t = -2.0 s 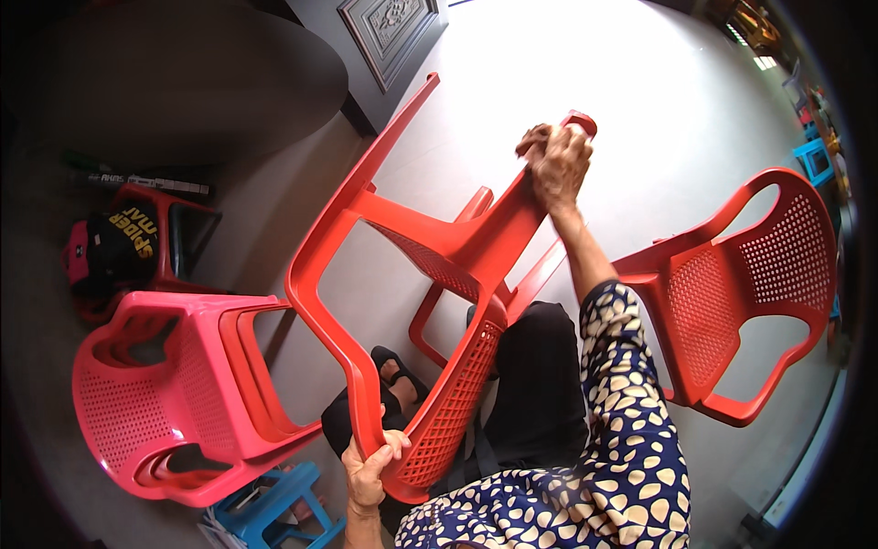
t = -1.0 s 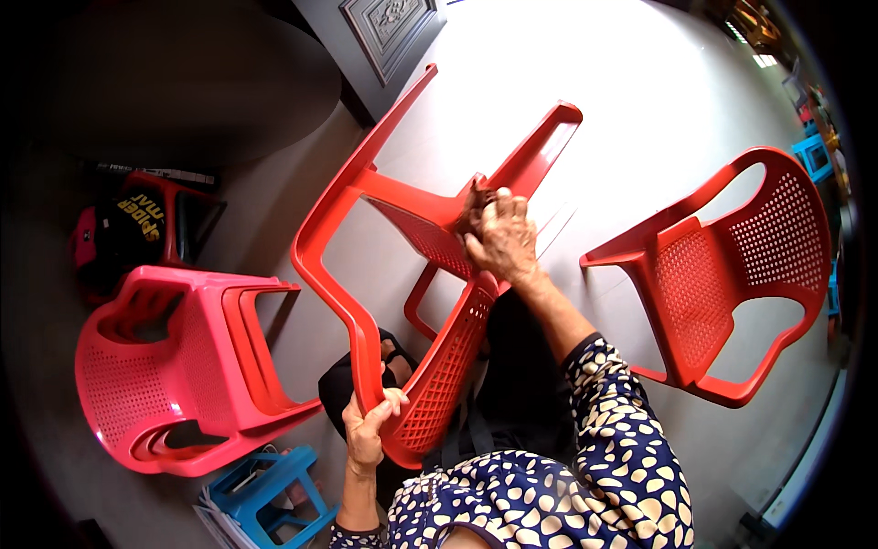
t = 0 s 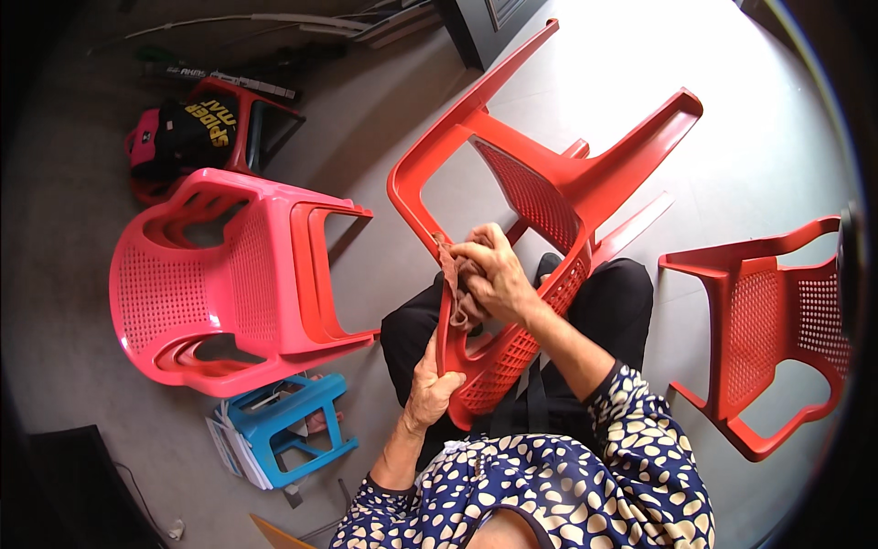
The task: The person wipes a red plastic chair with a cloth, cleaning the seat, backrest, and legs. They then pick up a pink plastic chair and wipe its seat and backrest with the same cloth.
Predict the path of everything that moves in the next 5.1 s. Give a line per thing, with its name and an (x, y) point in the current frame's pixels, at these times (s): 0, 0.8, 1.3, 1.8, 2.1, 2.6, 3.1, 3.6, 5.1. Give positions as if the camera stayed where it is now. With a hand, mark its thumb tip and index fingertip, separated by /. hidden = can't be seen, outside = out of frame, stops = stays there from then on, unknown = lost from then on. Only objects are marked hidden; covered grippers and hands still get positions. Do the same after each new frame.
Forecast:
red plastic chair: (538, 206) (545, 204) (548, 202) (562, 192) (549, 202) (556, 205) (553, 207) (576, 210) (534, 183)
brown cloth: (462, 285) (421, 187) (422, 183) (484, 133) (423, 185) (477, 261) (483, 343) (516, 123) (551, 73)
left hand: (463, 380)/(454, 316) (466, 385)/(471, 324) (471, 388)/(477, 328) (477, 391)/(483, 328) (474, 388)/(481, 327) (475, 385)/(462, 314) (427, 240)/(455, 244) (472, 270)/(474, 272) (472, 286)/(474, 283)
right hand: (470, 270)/(454, 249) (421, 188)/(421, 180) (419, 196)/(420, 193) (477, 120)/(487, 124) (429, 194)/(421, 187) (489, 277)/(465, 254) (486, 356)/(466, 340) (513, 152)/(525, 122) (550, 61)/(555, 62)

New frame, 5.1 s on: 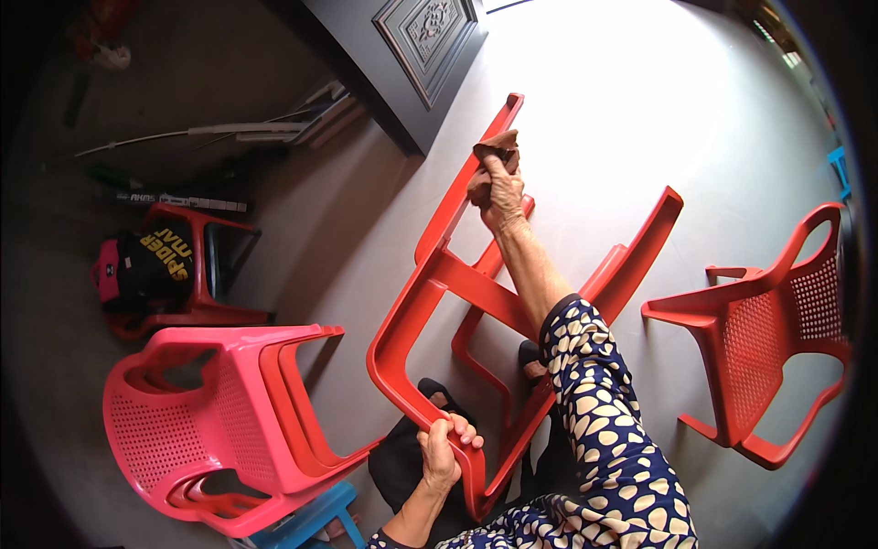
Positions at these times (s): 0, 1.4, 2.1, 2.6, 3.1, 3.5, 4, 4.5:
red plastic chair: (494, 299) (503, 313) (518, 312) (521, 355) (510, 337) (518, 346) (524, 348) (514, 348)
brown cloth: (491, 165) (458, 215) (383, 343) (458, 297) (616, 165) (524, 290) (614, 190) (554, 215)
left hand: (449, 421)/(450, 419) (463, 418)/(461, 417) (419, 367)/(429, 362) (445, 420)/(442, 407) (458, 427)/(453, 403) (458, 434)/(453, 416) (480, 448)/(475, 429) (478, 450)/(469, 435)
right hand: (488, 152)/(494, 148) (456, 218)/(459, 208) (406, 343)/(396, 327) (465, 283)/(474, 273) (610, 147)/(615, 141) (538, 280)/(547, 262) (617, 160)/(614, 147) (546, 198)/(544, 192)

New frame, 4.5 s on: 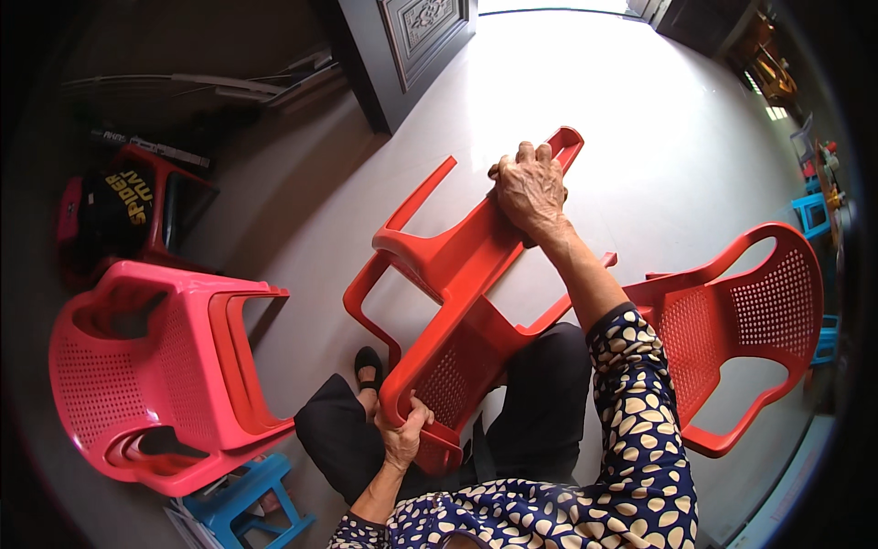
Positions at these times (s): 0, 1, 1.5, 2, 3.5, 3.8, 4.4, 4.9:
red plastic chair: (460, 309) (441, 276) (374, 248) (388, 251) (373, 231) (362, 249) (373, 270) (366, 275)
brown cloth: (508, 192) (497, 214) (500, 267) (493, 288) (495, 237) (472, 277) (451, 282) (447, 213)
left hand: (421, 407)/(413, 391) (412, 353)/(413, 353) (375, 349)/(373, 339) (393, 388)/(385, 375) (375, 344)/(366, 331) (375, 375)/(366, 369) (402, 416)/(388, 399) (409, 407)/(383, 410)
right hand: (503, 176)/(501, 172) (461, 183)/(486, 172) (500, 220)/(511, 226) (487, 229)/(503, 219) (477, 235)/(493, 222) (465, 275)/(485, 261) (440, 320)/(437, 302) (453, 224)/(450, 212)

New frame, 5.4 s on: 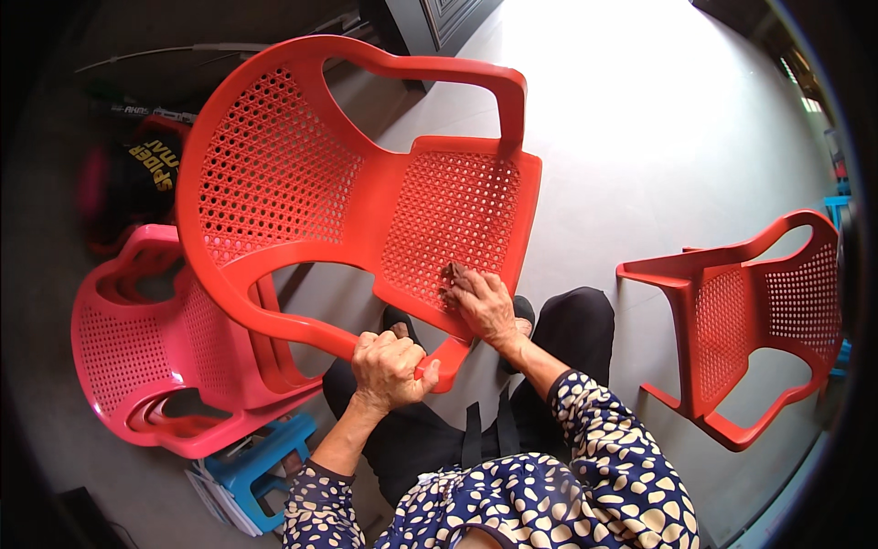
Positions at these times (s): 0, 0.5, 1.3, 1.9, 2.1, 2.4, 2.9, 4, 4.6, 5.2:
red plastic chair: (401, 222) (396, 222) (392, 220) (392, 221) (388, 217) (393, 216) (387, 214) (379, 219) (394, 218) (399, 230)
brown cloth: (454, 283) (451, 204) (434, 276) (428, 200) (421, 220) (439, 292) (415, 203) (390, 217) (383, 288) (453, 325)
right hand: (459, 292)/(459, 284) (462, 208)/(456, 196) (442, 295)/(432, 286) (439, 188)/(440, 180) (432, 223)/(428, 216) (447, 304)/(434, 296) (422, 194)/(414, 187) (397, 216)/(390, 202) (385, 302)/(381, 289) (460, 335)/(444, 333)

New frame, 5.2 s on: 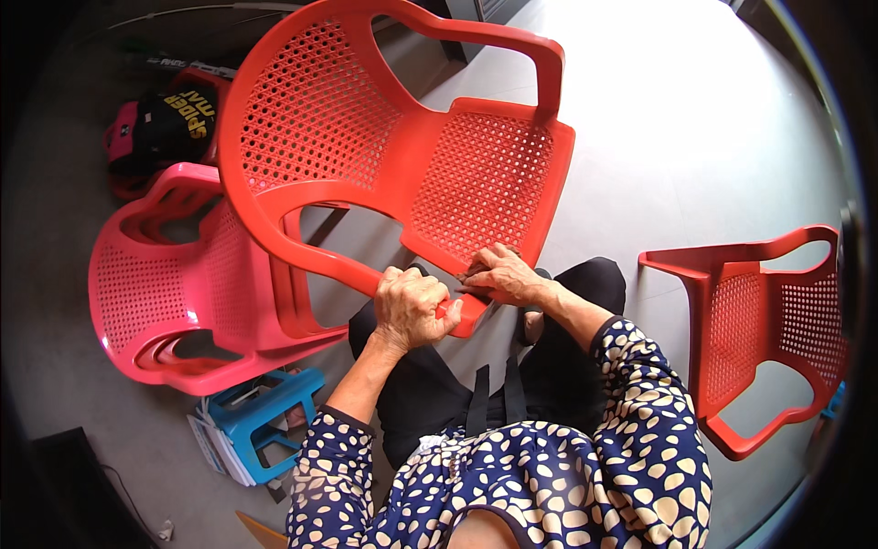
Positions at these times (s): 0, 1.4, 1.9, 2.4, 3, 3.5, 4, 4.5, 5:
red plastic chair: (432, 176) (406, 186) (411, 181) (421, 164) (443, 160) (522, 74) (794, 103) hidden hidden
brown cloth: (475, 281) (405, 295) (383, 281) (532, 39) (534, 37) (739, 110) hidden hidden outside
left hand: (453, 302)/(440, 301) (372, 302)/(419, 266) (388, 293)/(408, 265) (452, 311)/(421, 288) (435, 312)/(408, 295) (329, 226)/(318, 191) (99, 119)/outside unknown
right hand: (481, 292)/(465, 288) (415, 307)/(386, 287) (398, 292)/(379, 265) (532, 43)/(532, 31) (519, 45)/(525, 32) (736, 80)/(736, 70) unknown

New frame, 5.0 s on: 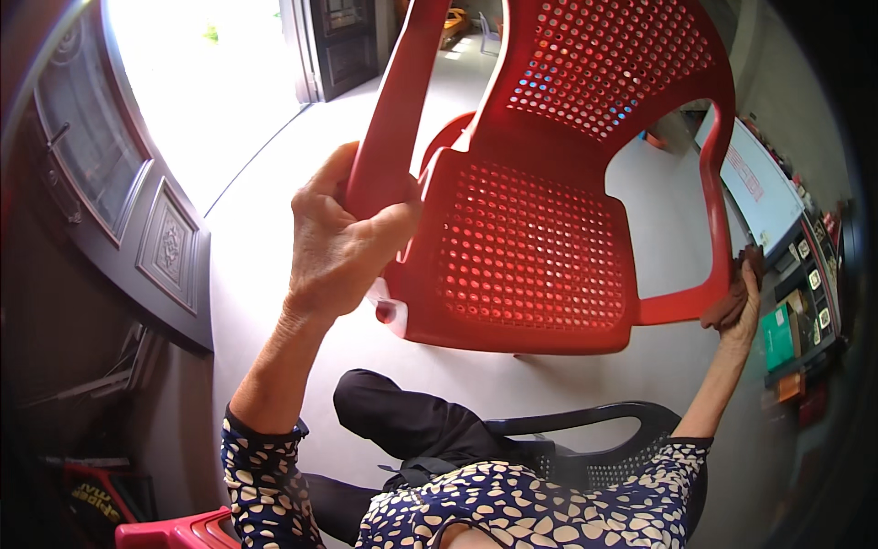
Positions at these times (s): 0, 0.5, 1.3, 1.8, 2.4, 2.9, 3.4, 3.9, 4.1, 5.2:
red plastic chair: (535, 206) (526, 187) (564, 184) (562, 192) (554, 208) (532, 194) (532, 194) hidden hidden hidden
brown cloth: (734, 292) (719, 283) (700, 280) (687, 279) (688, 278) (698, 255) (447, 150) (188, 319) (116, 424) hidden
left hand: (411, 204)/(403, 165) (402, 197)/(391, 163) (412, 199)/(409, 177) (403, 211)/(393, 183) (408, 208)/(391, 214) (390, 195)/(360, 203) (196, 413)/(183, 427) unknown
right hand: (746, 265)/(749, 248) (732, 252)/(741, 238) (707, 255)/(704, 249) (692, 254)/(692, 250) (695, 251)/(684, 248) (700, 227)/(697, 228) (397, 164)/(396, 161) (159, 307)/(157, 308) (89, 416)/(88, 418) unknown

